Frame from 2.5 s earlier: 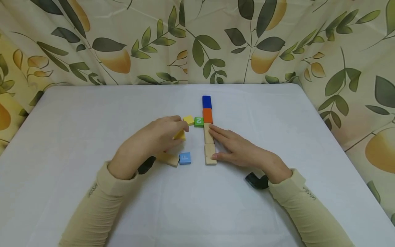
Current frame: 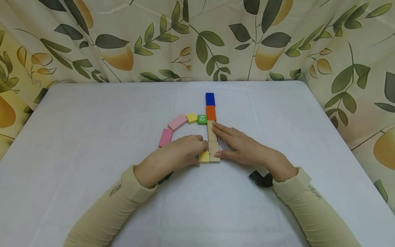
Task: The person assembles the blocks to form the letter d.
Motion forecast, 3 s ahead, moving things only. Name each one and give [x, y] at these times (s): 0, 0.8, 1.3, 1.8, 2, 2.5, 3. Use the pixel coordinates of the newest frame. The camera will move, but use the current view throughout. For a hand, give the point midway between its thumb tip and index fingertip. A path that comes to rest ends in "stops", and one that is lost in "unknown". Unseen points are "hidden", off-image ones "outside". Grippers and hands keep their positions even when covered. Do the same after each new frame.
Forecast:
left hand: [210, 159] [197, 159] [199, 159] [196, 148] [179, 134] [174, 153] [183, 155]

